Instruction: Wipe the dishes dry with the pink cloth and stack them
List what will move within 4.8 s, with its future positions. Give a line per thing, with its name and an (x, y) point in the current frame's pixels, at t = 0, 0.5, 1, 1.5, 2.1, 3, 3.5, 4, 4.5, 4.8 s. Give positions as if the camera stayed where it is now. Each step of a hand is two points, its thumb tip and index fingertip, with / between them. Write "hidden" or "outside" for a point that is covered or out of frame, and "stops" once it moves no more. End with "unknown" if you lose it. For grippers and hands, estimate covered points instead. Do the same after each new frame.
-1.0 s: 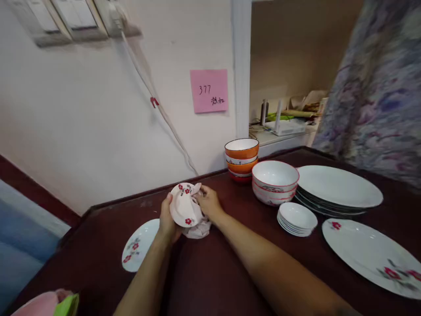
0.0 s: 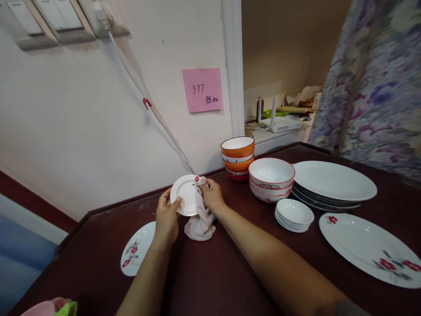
white plate with red flowers: (188, 195) (190, 206) (192, 198) (187, 196) (188, 207) (190, 200) (190, 196) (196, 207) (198, 204) (192, 190)
left hand: (182, 197)/(174, 188) (185, 196)/(182, 187) (188, 198)/(179, 187) (179, 194)/(173, 185) (179, 195)/(179, 188) (184, 196)/(180, 189) (185, 196)/(177, 188) (195, 200)/(188, 189) (195, 201)/(195, 197) (192, 197)/(185, 189)
right hand: (199, 186)/(196, 183) (192, 190)/(195, 188) (196, 185)/(200, 184) (198, 183)/(195, 181) (192, 187)/(192, 189) (197, 182)/(200, 183) (202, 179)/(198, 178) (193, 190)/(194, 188) (196, 190)/(196, 189) (200, 177)/(200, 177)

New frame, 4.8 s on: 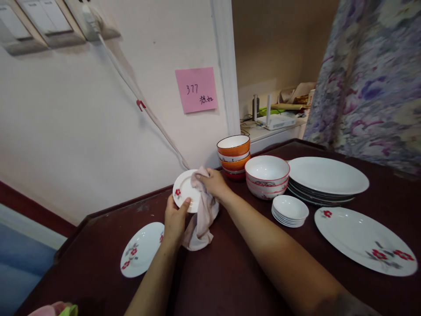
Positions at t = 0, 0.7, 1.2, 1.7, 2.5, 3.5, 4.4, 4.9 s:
white plate with red flowers: (189, 190) (191, 195) (198, 203) (194, 191) (191, 200) (194, 191) (196, 190) (198, 190)
left hand: (189, 197)/(183, 190) (190, 200)/(181, 189) (193, 202)/(189, 190) (185, 196)/(187, 189) (179, 196)/(177, 188) (188, 197)/(181, 185) stops
right hand: (197, 177)/(197, 178) (196, 180)/(198, 181) (192, 189)/(194, 189) (200, 175)/(201, 175) (197, 180)/(195, 184) (200, 175)/(203, 179) (184, 185)/(203, 168) (207, 169)/(206, 176)

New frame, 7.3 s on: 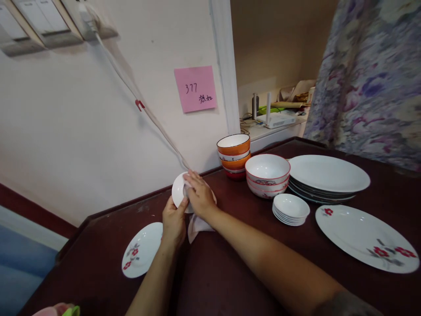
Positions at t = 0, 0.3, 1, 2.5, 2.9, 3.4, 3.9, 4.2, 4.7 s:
white plate with red flowers: (188, 191) (185, 193) (190, 191) (173, 191) (178, 191) (184, 192) (180, 195) (169, 192) (173, 192)
pink cloth: (198, 223) (199, 197) (199, 222) (209, 225) (207, 198) (206, 222) (198, 194) (197, 194) (204, 220)
left hand: (188, 199)/(183, 189) (185, 200)/(183, 189) (189, 198)/(185, 189) (166, 195)/(165, 185) (172, 196)/(170, 186) (176, 195)/(175, 185) (154, 201)/(171, 193) (157, 198)/(164, 188) (165, 195)/(163, 187)
right hand: (188, 187)/(181, 177) (173, 202)/(165, 190) (185, 184)/(188, 169) (181, 194)/(185, 175) (168, 211)/(170, 186) (191, 184)/(193, 171) (166, 227)/(163, 213) (176, 217)/(170, 210) (194, 188)/(190, 186)

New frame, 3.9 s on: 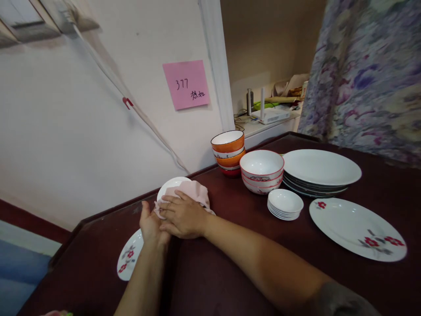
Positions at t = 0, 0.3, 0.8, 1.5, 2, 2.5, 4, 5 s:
white plate with red flowers: (175, 195) (163, 192) (167, 193) (179, 187) (163, 173) (393, 202) (351, 220) (338, 253)
pink cloth: (193, 193) (192, 194) (199, 219) (202, 217) (200, 207) (198, 200) (199, 201) (196, 210)
left hand: (148, 202)/(165, 193) (151, 200)/(158, 189) (159, 196)/(157, 188) (177, 201)/(154, 189) (203, 207)/(201, 199) (202, 204)/(200, 198) (201, 204)/(200, 199) (201, 212)/(204, 207)
right hand: (160, 229)/(157, 214) (170, 218)/(164, 211) (188, 188)/(185, 185) (193, 176)/(190, 171) (186, 151)/(182, 143) (413, 177)/(393, 159) (365, 209)/(362, 207) (246, 266)/(236, 258)

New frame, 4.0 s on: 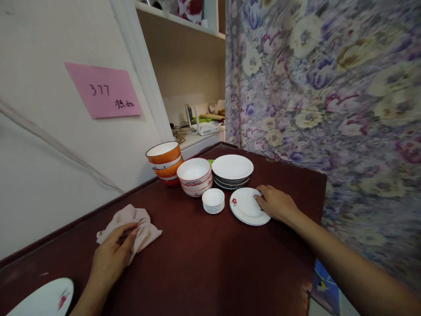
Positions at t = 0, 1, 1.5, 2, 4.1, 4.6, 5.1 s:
white plate with red flowers: (251, 204) (226, 213) stops
pink cloth: (132, 228) (128, 240) (125, 244) (135, 232) (136, 266) (137, 249) (132, 247)
white plate with red flowers: (42, 301) (42, 301) (42, 301) (42, 301) outside (86, 231) (53, 256)
left hand: (136, 230)/(136, 225) (136, 240)/(140, 232) (137, 243)/(142, 235) (145, 233)/(146, 231) (114, 238)/(117, 230) (50, 262)/(82, 241) (57, 263)/(47, 261)
right hand: (257, 194)/(257, 193) (176, 278)/(169, 275) outside (40, 311)/(51, 304) (41, 271)/(51, 255) (110, 217)/(119, 207) (123, 247)/(125, 237)

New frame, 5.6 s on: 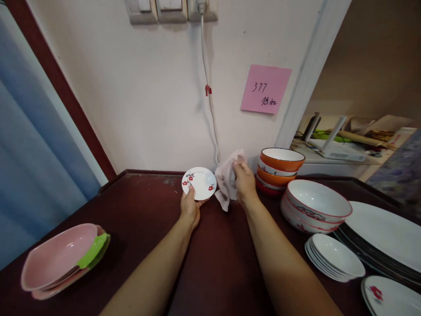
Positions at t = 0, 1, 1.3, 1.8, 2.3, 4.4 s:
pink cloth: (228, 178) (218, 195) (219, 194) (220, 200) (221, 201) (242, 184)
white plate with red flowers: (199, 183) (208, 187) (206, 187) (210, 191) (213, 192) (195, 185)
left hand: (192, 185)/(193, 181) (200, 184)/(205, 183) (197, 183)/(203, 182) (200, 184)/(207, 183) (209, 188)/(211, 186) (190, 184)/(188, 182)
right hand: (235, 163)/(228, 163) (226, 180)/(226, 174) (231, 179)/(226, 169) (223, 181)/(224, 176) (221, 183)/(218, 179) (237, 168)/(233, 167)

